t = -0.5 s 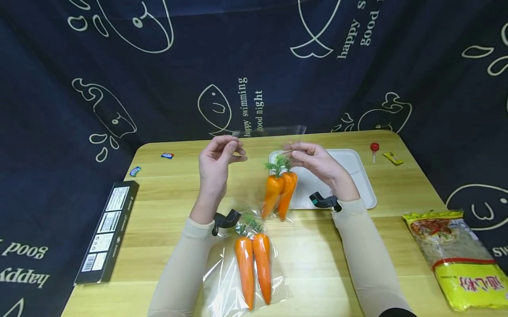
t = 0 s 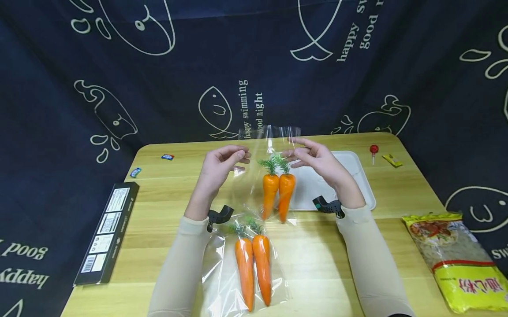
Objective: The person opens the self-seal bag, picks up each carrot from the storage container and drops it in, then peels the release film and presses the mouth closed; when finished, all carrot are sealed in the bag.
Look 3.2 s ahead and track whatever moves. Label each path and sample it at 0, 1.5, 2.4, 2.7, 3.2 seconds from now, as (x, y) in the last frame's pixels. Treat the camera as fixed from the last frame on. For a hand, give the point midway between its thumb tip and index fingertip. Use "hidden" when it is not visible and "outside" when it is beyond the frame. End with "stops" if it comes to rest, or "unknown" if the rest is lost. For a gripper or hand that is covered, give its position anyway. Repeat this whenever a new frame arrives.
left hand: (249, 149) (245, 147) (265, 157) (263, 157) unknown
right hand: (294, 145) (304, 155) (288, 153) (289, 160) unknown

